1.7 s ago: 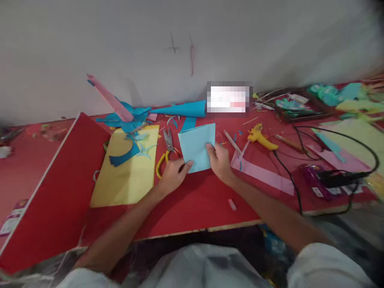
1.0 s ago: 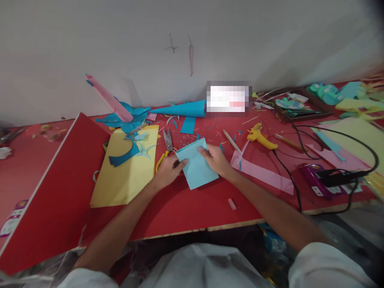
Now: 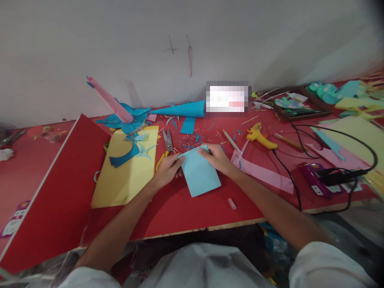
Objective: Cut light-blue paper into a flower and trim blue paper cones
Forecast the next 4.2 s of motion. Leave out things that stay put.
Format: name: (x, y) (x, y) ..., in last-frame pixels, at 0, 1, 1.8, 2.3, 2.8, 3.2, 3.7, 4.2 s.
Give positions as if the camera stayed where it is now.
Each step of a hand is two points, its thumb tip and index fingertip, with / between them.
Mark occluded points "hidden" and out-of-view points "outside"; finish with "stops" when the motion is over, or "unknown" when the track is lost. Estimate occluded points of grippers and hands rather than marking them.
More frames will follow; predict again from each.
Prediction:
folded light-blue paper: (200, 170) (201, 173) (202, 174) (201, 175) (196, 166) (195, 149) (191, 143) (193, 136)
left hand: (187, 158)/(182, 167) (184, 155)/(181, 166) (185, 157)/(183, 163) (185, 158)/(183, 162) (179, 152)/(176, 157) (177, 150)/(171, 155) (177, 149)/(171, 155) (183, 153)/(176, 156)
right hand: (196, 149)/(203, 156) (198, 147)/(200, 154) (196, 150)/(199, 156) (194, 152)/(200, 159) (193, 154)/(204, 159) (204, 141)/(208, 142) (201, 144)/(207, 150) (200, 146)/(200, 156)

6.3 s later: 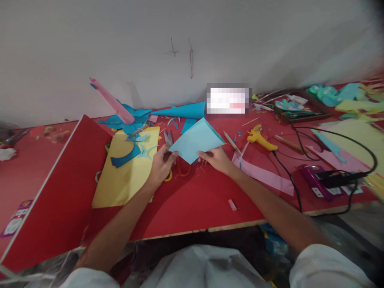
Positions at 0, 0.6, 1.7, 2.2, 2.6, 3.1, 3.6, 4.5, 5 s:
folded light-blue paper: (197, 141) (196, 138) (194, 157) (194, 159) (193, 157) (196, 151) (201, 142) (195, 145) (190, 136)
left hand: (180, 152)/(172, 157) (183, 154)/(175, 157) (188, 160)/(183, 165) (187, 161)/(179, 168) (184, 156)/(181, 162) (189, 166)/(192, 157) (183, 154)/(182, 143) (177, 149)/(172, 142) (180, 153)/(178, 155)
right hand: (197, 152)/(201, 160) (205, 143)/(208, 153) (205, 143)/(215, 154) (209, 139)/(211, 151) (203, 143)/(214, 152) (206, 139)/(218, 149) unknown

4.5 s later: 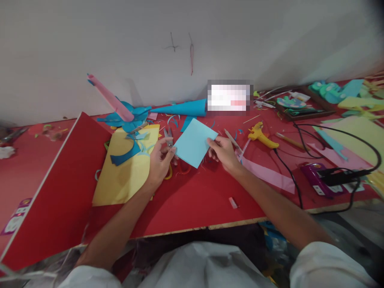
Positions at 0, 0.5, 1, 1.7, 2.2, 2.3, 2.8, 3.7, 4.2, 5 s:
folded light-blue paper: (195, 142) (190, 134) (171, 130) (179, 133) (180, 131) (166, 125) (154, 122) (134, 108) (176, 62) (191, 97)
yellow and red handled scissors: (170, 146) (170, 146) (171, 157) (179, 158) (182, 157) (184, 154) (187, 153) (194, 136) (217, 139) (217, 141)
left hand: (177, 147)/(172, 140) (180, 150)/(179, 153) (164, 142)/(163, 140) (172, 146)/(171, 143) (171, 144)/(171, 145) (161, 140)/(160, 144) (154, 138)/(151, 142) (148, 124)/(142, 131) (186, 98)/(177, 107) (200, 123)/(187, 134)
right hand: (206, 137)/(211, 147) (199, 145)/(199, 151) (188, 170)/(185, 169) (181, 175)/(183, 155) (190, 169)/(184, 153) (191, 169)/(184, 154) (193, 163)/(192, 148) (195, 153)/(197, 145) (207, 144)/(205, 157) (209, 147)/(203, 154)

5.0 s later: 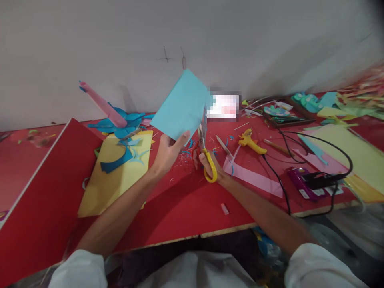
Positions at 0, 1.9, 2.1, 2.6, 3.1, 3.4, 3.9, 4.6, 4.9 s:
folded light-blue paper: (182, 106) (177, 108) (174, 107) (175, 108) (176, 109) (175, 109) (180, 108) (180, 108) (180, 111)
left hand: (190, 131)/(178, 142) (189, 133)/(180, 136) (186, 131)/(176, 136) (187, 132)/(180, 135) (187, 133)/(182, 134) (186, 133)/(179, 135) (186, 131)/(178, 139) (182, 129)/(174, 142) (181, 131)/(170, 141)

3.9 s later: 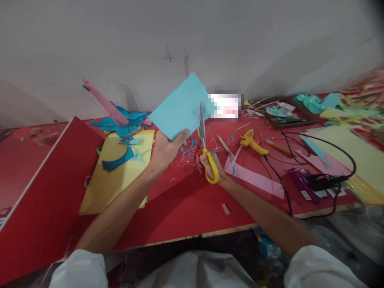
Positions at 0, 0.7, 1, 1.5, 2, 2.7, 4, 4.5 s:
folded light-blue paper: (182, 107) (183, 107) (183, 111) (184, 112) (184, 112) (181, 111) (180, 114) (180, 116)
left hand: (188, 130)/(180, 138) (184, 128)/(176, 141) (183, 130)/(172, 140) (182, 127)/(174, 141) (181, 128)/(171, 137) (179, 125)/(168, 134) (177, 124)/(163, 133) (176, 120)/(163, 130)

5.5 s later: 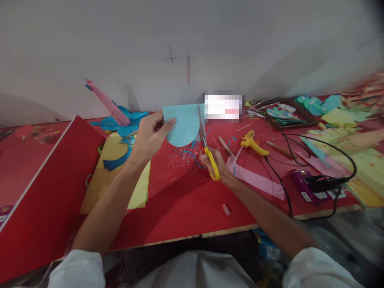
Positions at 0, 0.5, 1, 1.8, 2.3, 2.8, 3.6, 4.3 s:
folded light-blue paper: (181, 124) (179, 126) (175, 127) (174, 112) (181, 122) (179, 119) (184, 119) (183, 115)
left hand: (178, 121)/(168, 129) (177, 123)/(165, 131) (174, 122)/(165, 128) (189, 125)/(175, 132) (195, 132)/(187, 127) (196, 131)/(183, 129) (196, 134)/(186, 132) (191, 129)/(179, 137)
right hand: (201, 154)/(203, 160) (196, 155)/(203, 160) (195, 156)/(204, 161) (200, 159)/(193, 164) (201, 159)/(195, 166) (200, 158)/(197, 163) (203, 156)/(196, 161) (203, 153)/(203, 160)

